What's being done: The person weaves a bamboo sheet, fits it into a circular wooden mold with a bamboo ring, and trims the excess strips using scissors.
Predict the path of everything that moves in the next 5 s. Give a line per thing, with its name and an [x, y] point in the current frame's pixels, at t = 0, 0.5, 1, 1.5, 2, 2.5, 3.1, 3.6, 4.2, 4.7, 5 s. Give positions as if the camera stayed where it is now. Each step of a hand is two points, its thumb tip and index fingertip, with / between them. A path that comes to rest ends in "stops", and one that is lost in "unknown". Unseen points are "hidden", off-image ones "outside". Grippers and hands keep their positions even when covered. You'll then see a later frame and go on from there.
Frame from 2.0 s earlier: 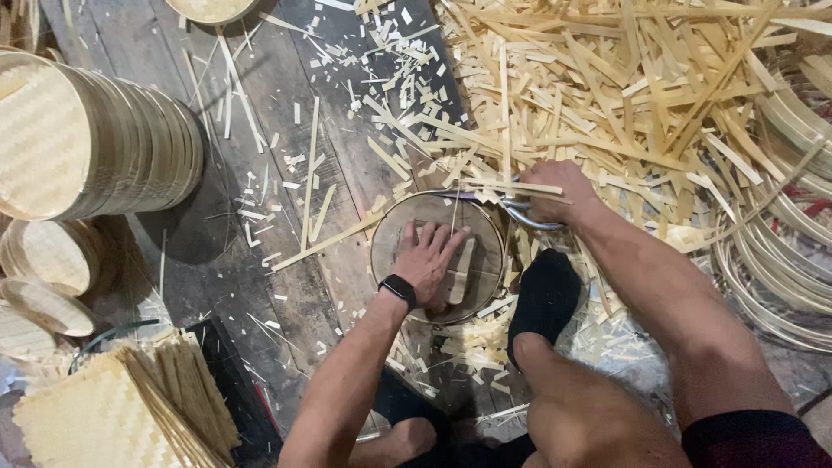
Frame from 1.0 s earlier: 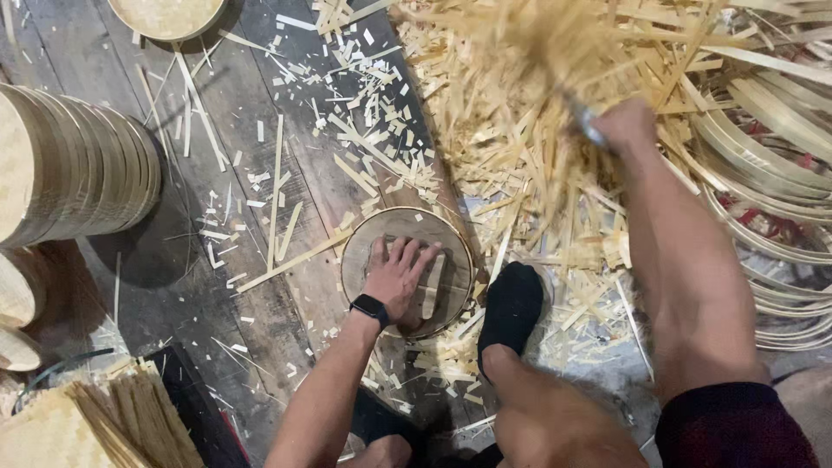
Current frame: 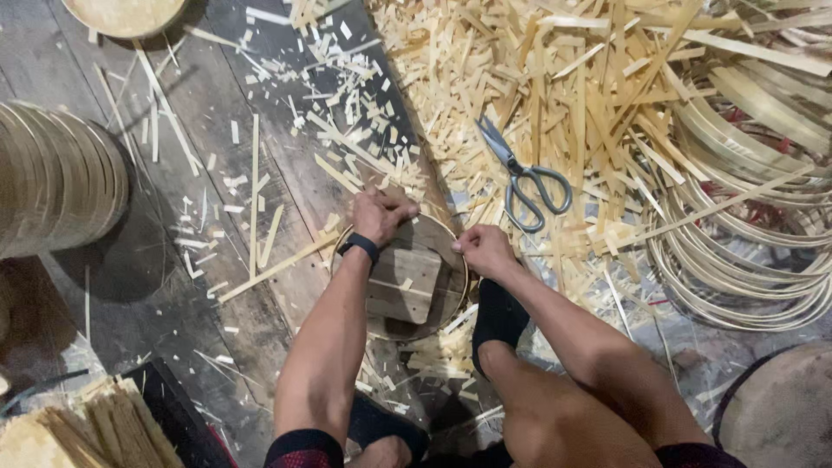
round wooden mold: [403, 277] [397, 273] [400, 273] [398, 250] [399, 238] [376, 227] [460, 239] [393, 244] stops
round woven bamboo tray: [403, 277] [397, 275] [400, 273] [398, 250] [400, 238] [350, 224] [336, 253] [329, 258] [368, 244] [304, 164] outside
left hand: [413, 210]/[400, 204] [335, 256]/[329, 257] [341, 283]/[334, 292] [351, 291]/[354, 296] [405, 301]/[400, 304] [356, 296]/[331, 272] [262, 266]/[263, 253] [236, 256]/[251, 250] [400, 255]/[387, 240] [293, 263]/[294, 243] outside
right hand: [456, 245]/[464, 248] [453, 250]/[463, 249] [455, 250]/[465, 249] [457, 229]/[462, 219] [463, 242]/[469, 245] [389, 280]/[416, 163] [500, 248]/[476, 213] [463, 244]/[442, 252] [478, 264]/[477, 263] [487, 268]/[486, 266] [488, 264]/[490, 263]

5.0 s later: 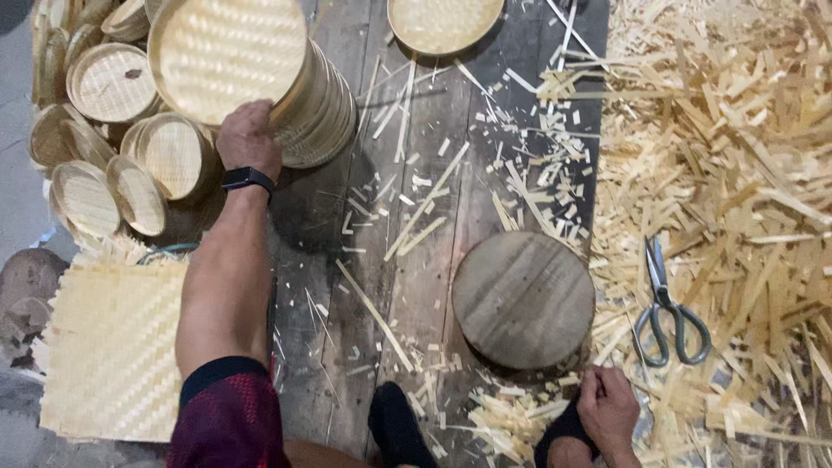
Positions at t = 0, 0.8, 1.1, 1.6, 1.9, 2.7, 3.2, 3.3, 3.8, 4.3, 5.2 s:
square woven bamboo sheet: [114, 348] [114, 348] [114, 348] [116, 351] [100, 351] [470, 268] [522, 306] [518, 305] [520, 295] [535, 289] [550, 317]
left hand: [264, 125]/[275, 105] [260, 141]/[246, 106] [234, 338]/[169, 317] [203, 369]/[150, 376] [161, 373]/[148, 374] [407, 342]/[437, 329] [450, 293]/[430, 272] [449, 295]/[444, 289] [455, 292]/[429, 267] [518, 372]/[546, 325] [619, 296]/[651, 287]
right hand: [588, 372]/[590, 373] [584, 369]/[587, 369] [584, 370]/[584, 370] [587, 370]/[588, 370] [588, 368]/[589, 368] [603, 362]/[596, 356] [584, 331]/[589, 320] [584, 329]/[589, 317] [583, 322]/[590, 316] [753, 365]/[766, 361] outside

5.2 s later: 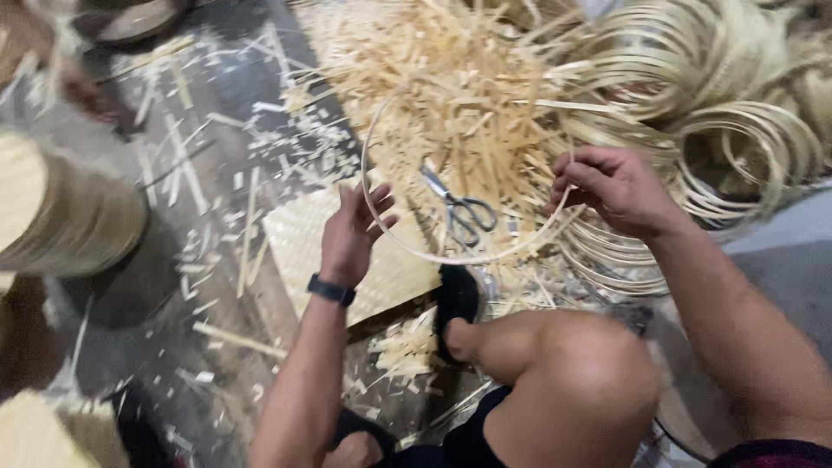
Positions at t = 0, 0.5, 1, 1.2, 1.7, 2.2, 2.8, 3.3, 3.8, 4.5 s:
thin bamboo ring: [468, 162] [347, 185] [350, 302] [419, 330] [420, 353] [413, 331] [334, 265] [347, 269] [345, 268] [336, 246]
left hand: [343, 192]/[370, 184] [228, 225]/[260, 207] [318, 265]/[334, 242] [286, 268]/[332, 265] [273, 251]/[310, 299] [280, 241]/[317, 277] [213, 251]/[227, 279] [242, 243]/[247, 270] [222, 246]/[240, 260] [223, 249]/[264, 249]
right hand: [572, 168]/[558, 172] [418, 276]/[406, 259] [315, 272]/[310, 241] [322, 275]/[326, 254] [301, 301]/[308, 291] [304, 269]/[323, 255] [380, 154]/[377, 179] [386, 174]/[401, 202] [405, 169]/[396, 203] [407, 167]/[411, 202]

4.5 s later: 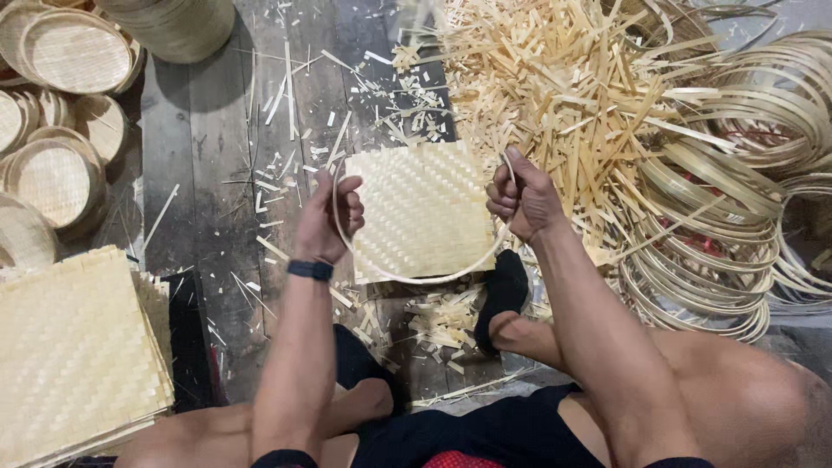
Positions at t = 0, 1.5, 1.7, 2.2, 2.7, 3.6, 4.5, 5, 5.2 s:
square woven bamboo sheet: [419, 212] [419, 212] [419, 212] [419, 212] [419, 212] [414, 196] [421, 208] stops
thin bamboo ring: [422, 202] [407, 210] [404, 207] [408, 212] [406, 217] [418, 209] stops
left hand: [321, 172]/[354, 185] [351, 219]/[344, 213] [350, 215]/[345, 208] [350, 222]/[344, 218] [348, 226]/[344, 225] [404, 153]/[406, 155] [414, 149]/[408, 161] [411, 155]/[403, 168] [411, 156]/[404, 166]
right hand: [515, 146]/[507, 180] [461, 197]/[466, 192] [461, 197]/[465, 193] [462, 201]/[467, 197] [462, 207]/[467, 204] [407, 271]/[396, 227] [430, 158]/[430, 161] [445, 154]/[459, 166] [449, 154]/[449, 172]

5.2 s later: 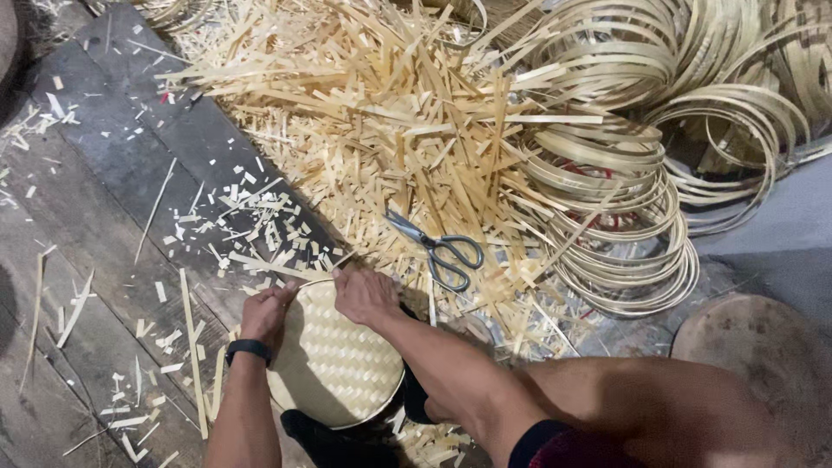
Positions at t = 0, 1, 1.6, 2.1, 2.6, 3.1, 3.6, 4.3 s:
metal scissors: [435, 247] [435, 247] [435, 247] [435, 247] [435, 247] [435, 247] [435, 247] [427, 262]
square woven bamboo sheet: [334, 352] [333, 355] [335, 359] [337, 363] [356, 375] [356, 375] [333, 353] [346, 367]
thin bamboo ring: [334, 354] [333, 356] [335, 359] [337, 364] [357, 378] [357, 378] [342, 356] hidden
left hand: [291, 284]/[290, 300] [260, 301]/[265, 290] [261, 338]/[270, 347] [261, 358]/[273, 371] [276, 379]/[250, 389] [285, 407]/[282, 403] [213, 452]/[240, 439] [385, 342]/[296, 368]
right hand: [338, 275]/[347, 286] [262, 296]/[278, 290] [263, 330]/[309, 321] [260, 349]/[310, 330] [438, 266]/[446, 256] [443, 335]/[445, 315] [418, 282]/[410, 290] [450, 296]/[454, 264]

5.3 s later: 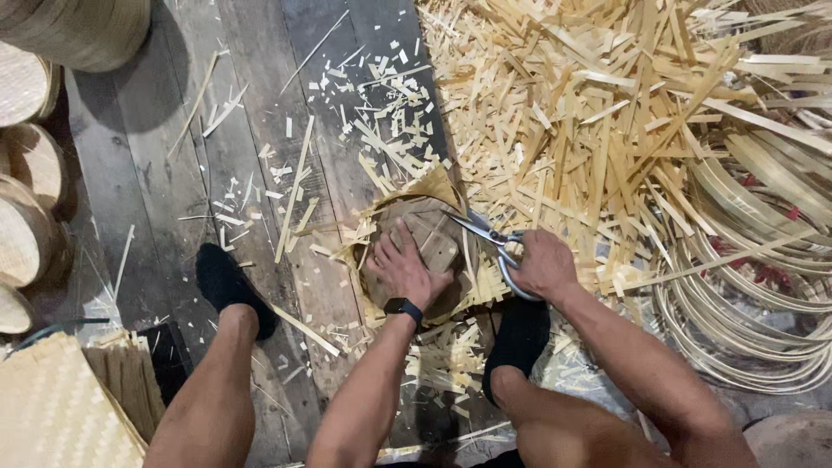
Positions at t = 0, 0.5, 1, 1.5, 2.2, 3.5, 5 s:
metal scissors: [498, 242] [496, 226] [506, 228] [502, 226] [466, 220] [483, 233] [463, 230]
round wooden mold: [417, 247] [427, 259] [427, 268] [423, 264] [420, 269] [414, 277] [415, 278]
square woven bamboo sheet: [420, 251] [427, 262] [425, 271] [420, 268] [416, 268] [412, 274] [415, 275]
left hand: [450, 276]/[394, 219] [451, 287]/[411, 220] [437, 306]/[429, 228] [465, 286]/[397, 228] [447, 304]/[406, 230] [441, 308]/[403, 235] [449, 304]/[411, 237]
right hand: [497, 257]/[527, 245] [505, 243]/[526, 242] [516, 239]/[540, 230] [520, 243]/[546, 234] [496, 224]/[506, 213] [490, 238]/[512, 207] [519, 230]/[517, 225]

